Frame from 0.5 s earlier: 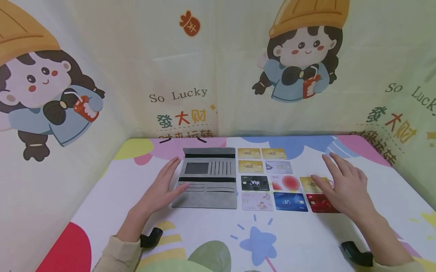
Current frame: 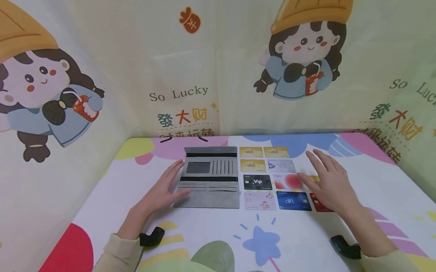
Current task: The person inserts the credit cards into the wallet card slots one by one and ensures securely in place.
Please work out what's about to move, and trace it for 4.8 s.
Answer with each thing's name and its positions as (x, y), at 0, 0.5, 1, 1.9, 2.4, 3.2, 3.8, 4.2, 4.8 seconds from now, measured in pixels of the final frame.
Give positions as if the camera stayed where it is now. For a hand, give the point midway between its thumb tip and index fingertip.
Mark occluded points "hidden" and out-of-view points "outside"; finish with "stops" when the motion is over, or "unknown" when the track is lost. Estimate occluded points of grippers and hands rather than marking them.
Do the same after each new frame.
pale pink illustrated card: (260, 201) (260, 201) (260, 201) (260, 201) (257, 199) (257, 198) (259, 199) (257, 198) (244, 185)
left hand: (186, 177) (188, 181) (188, 183) stops
right hand: (305, 165) (288, 168) (271, 175) (257, 193) (259, 200) (258, 201) (260, 195) (259, 191) (248, 179)

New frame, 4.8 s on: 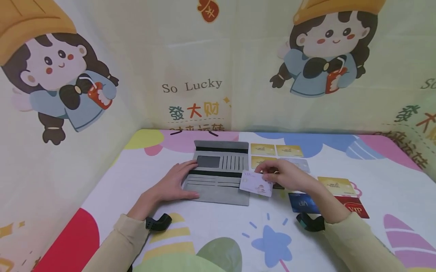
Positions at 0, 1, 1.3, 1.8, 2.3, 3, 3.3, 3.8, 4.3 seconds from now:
pale pink illustrated card: (256, 184) (224, 171) (220, 169) (211, 170) (206, 172) (201, 176) stops
right hand: (260, 177) (229, 165) (223, 162) (215, 163) (209, 165) (203, 170) stops

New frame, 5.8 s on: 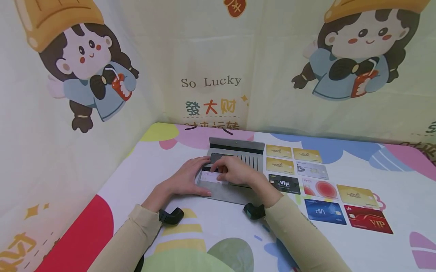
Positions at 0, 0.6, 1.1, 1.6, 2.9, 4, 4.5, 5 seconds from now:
right hand: (213, 176) (212, 178) (212, 179) (211, 179) (236, 165) (276, 171) (281, 180) (282, 185)

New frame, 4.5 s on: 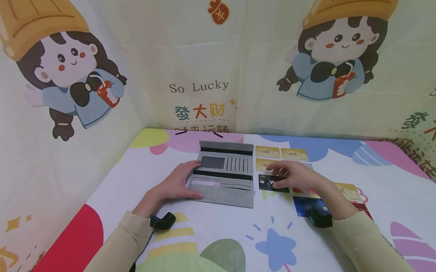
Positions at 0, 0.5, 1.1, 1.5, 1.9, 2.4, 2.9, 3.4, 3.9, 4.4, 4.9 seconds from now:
black VIP card: (274, 184) (273, 183) (275, 184) (274, 185) (268, 179) (258, 174) (245, 168) (230, 167) (219, 166) (213, 167) (208, 171)
right hand: (270, 179) (270, 184) (271, 181) (272, 177) (269, 172) (259, 166) (246, 161) (230, 160) (219, 159) (213, 160) (207, 164)

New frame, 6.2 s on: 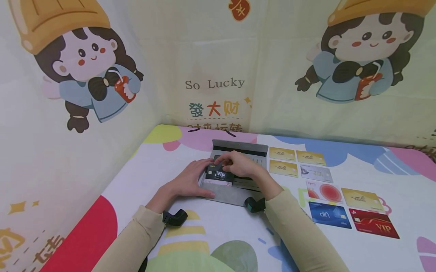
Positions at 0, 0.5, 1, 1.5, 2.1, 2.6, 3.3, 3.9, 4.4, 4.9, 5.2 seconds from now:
right hand: (219, 167) (219, 169) (219, 170) (218, 172) (217, 173) (215, 176) (216, 177) (215, 178) (214, 177) (216, 172) (219, 170)

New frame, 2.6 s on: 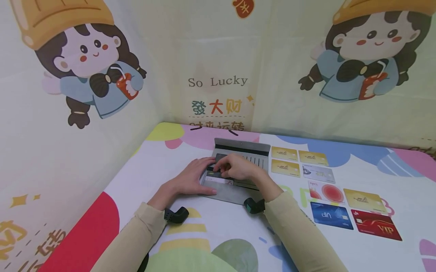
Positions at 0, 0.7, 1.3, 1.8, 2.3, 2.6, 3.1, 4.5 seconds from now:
right hand: (217, 174) (218, 176) (217, 176) (216, 175) (218, 170) (222, 168) (239, 168) (293, 181)

